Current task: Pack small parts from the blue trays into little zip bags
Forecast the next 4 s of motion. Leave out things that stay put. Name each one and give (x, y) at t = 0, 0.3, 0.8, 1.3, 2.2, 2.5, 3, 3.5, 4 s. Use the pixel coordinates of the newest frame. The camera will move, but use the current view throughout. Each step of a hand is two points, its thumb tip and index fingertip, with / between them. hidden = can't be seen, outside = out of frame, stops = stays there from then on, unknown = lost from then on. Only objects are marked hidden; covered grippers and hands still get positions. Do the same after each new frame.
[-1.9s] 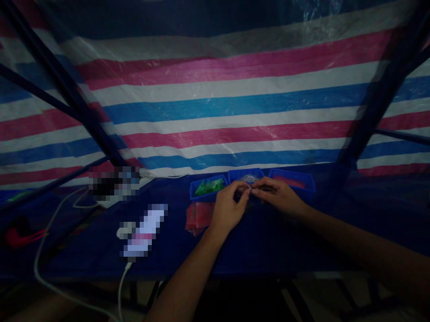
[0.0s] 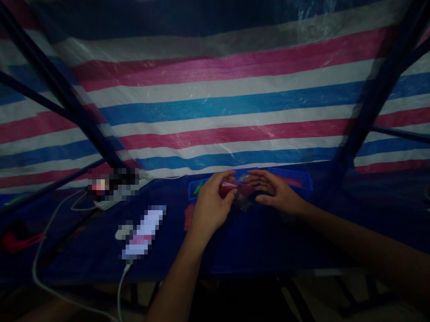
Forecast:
pink zip bag: (235, 187) (244, 186) (245, 190) (248, 188) (249, 188) (252, 190) (248, 184) (253, 183) (252, 191)
left hand: (234, 191)/(237, 173) (246, 187)/(241, 174) (245, 193)/(242, 180) (254, 198)/(252, 189) (245, 192)/(243, 181) (257, 203)/(256, 187) (245, 190)/(248, 187) (258, 200)/(254, 185) (252, 196)/(254, 193)
right hand: (254, 200)/(249, 175) (256, 186)/(257, 184) (253, 195)/(254, 190) (255, 193)/(251, 191) (256, 187)/(259, 185) (256, 188)/(256, 184) (257, 189)/(257, 179) (257, 188)/(255, 186) (257, 188)/(257, 182)

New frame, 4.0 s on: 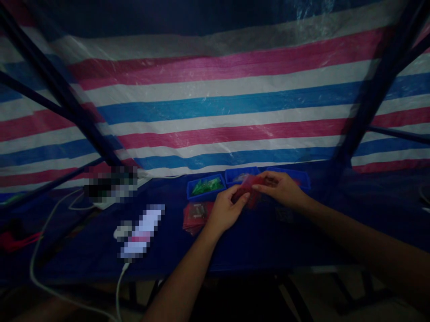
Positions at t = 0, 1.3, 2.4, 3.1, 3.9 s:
pink zip bag: (250, 190) (279, 180) (286, 180) stops
small clear zip bag: hidden (244, 206) (246, 190) (250, 195) (251, 197)
left hand: (250, 195)/(252, 192) (251, 208)/(252, 205) (246, 194)/(247, 184) (249, 200)/(250, 189) (248, 203)/(251, 190)
right hand: (255, 187)/(255, 181) (267, 181)/(269, 182) (253, 200)/(249, 189) (253, 200)/(251, 193) (253, 203)/(249, 195)

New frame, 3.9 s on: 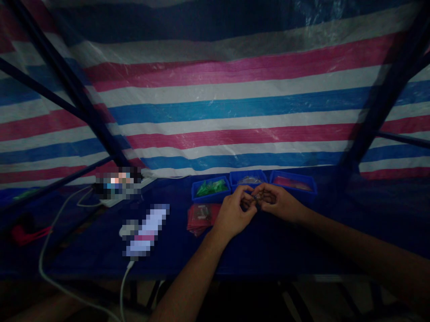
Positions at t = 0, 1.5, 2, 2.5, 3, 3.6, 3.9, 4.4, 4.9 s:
right hand: (258, 206)/(254, 197) (256, 203)/(253, 196) (256, 204)/(255, 195) (256, 205)/(254, 197) (256, 204)/(256, 197) (254, 205)/(253, 197) (257, 199)/(255, 194) stops

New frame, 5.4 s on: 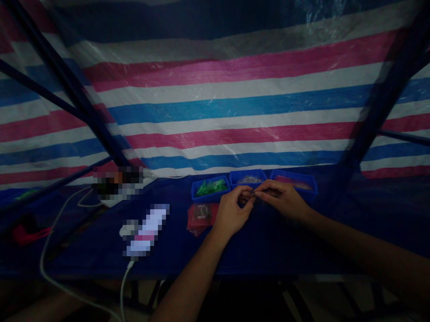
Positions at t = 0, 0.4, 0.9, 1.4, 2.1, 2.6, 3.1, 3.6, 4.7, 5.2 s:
small clear zip bag: (254, 194) (252, 192) (251, 180) hidden hidden hidden hidden hidden hidden hidden
small clear zip bag: hidden hidden hidden (260, 208) (253, 194) (253, 195) (252, 195) (252, 194) (247, 189) (252, 192)
left hand: (255, 200)/(255, 192) (252, 198)/(251, 187) (267, 221)/(269, 206) (259, 213)/(261, 209) (253, 196)/(254, 190) (251, 200)/(251, 191) (250, 201)/(250, 190) (252, 198)/(254, 189) (245, 195)/(246, 184) (248, 198)/(249, 181)
right hand: (258, 195)/(256, 195) (263, 196)/(256, 198) (260, 190)/(252, 184) (265, 187)/(259, 176) (259, 200)/(255, 193) (258, 199)/(255, 194) (257, 200)/(255, 195) (258, 197)/(256, 195) (255, 212)/(252, 198) (257, 198)/(255, 191)

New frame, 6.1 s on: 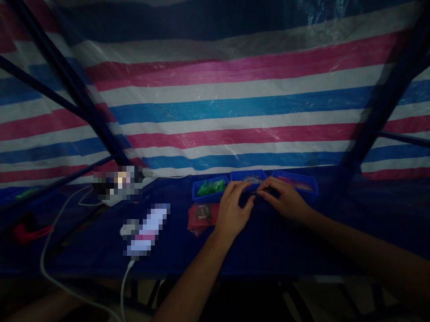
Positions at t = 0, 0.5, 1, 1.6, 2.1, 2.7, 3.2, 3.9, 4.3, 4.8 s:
small clear zip bag: (254, 190) (251, 187) (254, 181) hidden hidden hidden hidden hidden hidden hidden
small clear zip bag: hidden hidden (290, 219) (287, 220) (267, 214) (254, 196) (255, 193) (254, 192) stops
left hand: (253, 197)/(254, 185) (253, 195)/(255, 193) (254, 204)/(259, 203) (294, 247)/(298, 226) (266, 216)/(273, 212) (254, 198)/(252, 186) (252, 196)/(251, 186) (250, 191)/(256, 190) (253, 198)/(252, 184) (253, 196)/(253, 186)
right hand: (261, 193)/(259, 193) (260, 198)/(257, 195) (266, 186)/(260, 182) (266, 185)/(262, 181) (266, 186)/(262, 182) (259, 199)/(257, 194) (259, 195)/(257, 195) (261, 197)/(257, 196) (262, 195)/(256, 189) (260, 194)/(256, 191)

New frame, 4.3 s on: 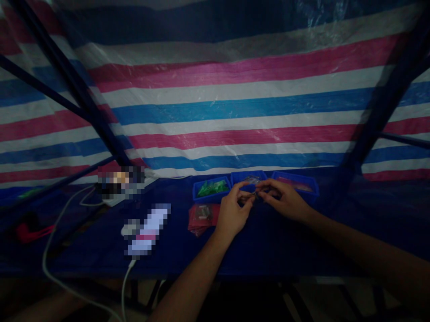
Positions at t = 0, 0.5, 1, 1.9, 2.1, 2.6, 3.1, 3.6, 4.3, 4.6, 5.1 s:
small clear zip bag: (255, 191) (254, 189) (249, 193) (250, 180) hidden hidden hidden hidden hidden hidden hidden
pink zip bag: (205, 214) (205, 214) (205, 214) (205, 214) (207, 211) (208, 211) (236, 223) (264, 252) (255, 190) (252, 190) (252, 195)
left hand: (253, 199)/(252, 185) (253, 197)/(253, 186) (251, 199)/(253, 191) (241, 214)/(241, 208) (226, 220)/(226, 209) (227, 219)/(227, 206) (258, 247)/(259, 226) (268, 293)/(288, 270) (254, 193)/(255, 189) (250, 194)/(250, 193) (249, 197)/(250, 198)

